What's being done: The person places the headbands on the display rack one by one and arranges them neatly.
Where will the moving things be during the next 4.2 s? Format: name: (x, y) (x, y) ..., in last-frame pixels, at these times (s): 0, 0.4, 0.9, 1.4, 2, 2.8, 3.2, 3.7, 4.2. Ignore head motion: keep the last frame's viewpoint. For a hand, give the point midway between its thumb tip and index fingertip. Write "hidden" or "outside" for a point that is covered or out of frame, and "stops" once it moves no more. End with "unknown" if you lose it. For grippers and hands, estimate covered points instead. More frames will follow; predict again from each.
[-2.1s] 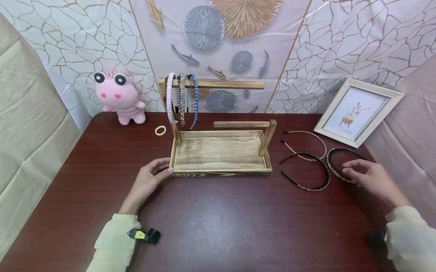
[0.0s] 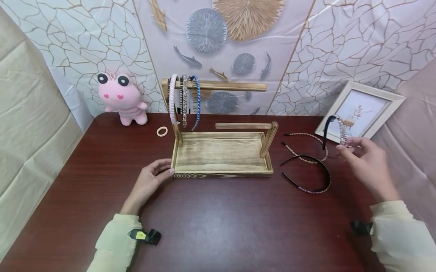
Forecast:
silver rhinestone toothed headband: (338, 131) (322, 120) (303, 106) (299, 95) (283, 89) (260, 89) (237, 90) (212, 96) (209, 97)
right hand: (342, 145) (331, 134) (313, 122) (304, 112) (289, 108) (264, 108) (244, 111) (219, 114) (214, 113)

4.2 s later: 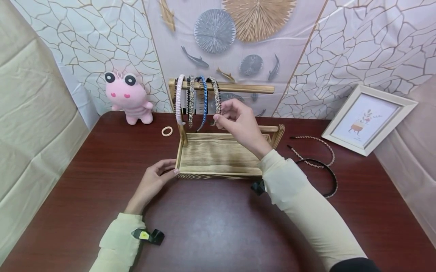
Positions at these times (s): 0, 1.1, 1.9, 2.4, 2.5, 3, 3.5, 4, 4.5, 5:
purple beaded black headband: (323, 176) (323, 176) (323, 176) (323, 176) (323, 176) (323, 176) (318, 179) (317, 179) (311, 174) (308, 167)
right hand: (221, 114) (221, 113) (281, 122) (326, 150) (330, 156) (336, 172) (335, 173) (334, 174) (331, 175) (327, 173)

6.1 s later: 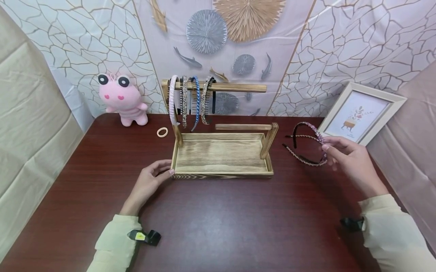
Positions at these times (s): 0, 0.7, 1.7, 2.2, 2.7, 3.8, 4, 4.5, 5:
purple beaded black headband: (312, 140) (305, 118) (281, 93) (254, 95) (230, 96) (224, 96) stops
right hand: (323, 144) (313, 124) (287, 102) (259, 102) (235, 102) (229, 98) (234, 97) (281, 104) (319, 140)

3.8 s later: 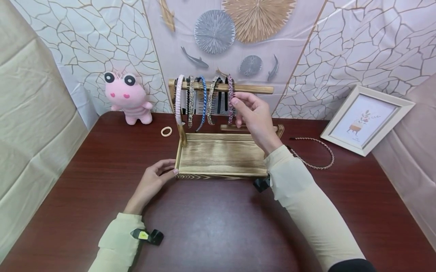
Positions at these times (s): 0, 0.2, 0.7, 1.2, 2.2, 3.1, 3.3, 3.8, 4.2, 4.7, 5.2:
thin gold twisted headband: (316, 153) (316, 153) (316, 153) (316, 153) (316, 153) (316, 158) (316, 158) (319, 154) (322, 150) (329, 149) (327, 135)
right hand: (236, 99) (240, 98) (288, 106) (325, 143) (334, 160) (336, 162) (337, 161) (341, 153) (342, 146) (340, 139) (334, 126)

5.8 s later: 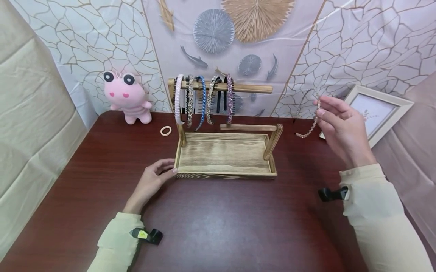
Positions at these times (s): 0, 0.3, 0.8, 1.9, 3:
thin gold twisted headband: (309, 113) (301, 103) (280, 96) (251, 98) hidden
right hand: (321, 105) (313, 95) (291, 91) (258, 96) unknown

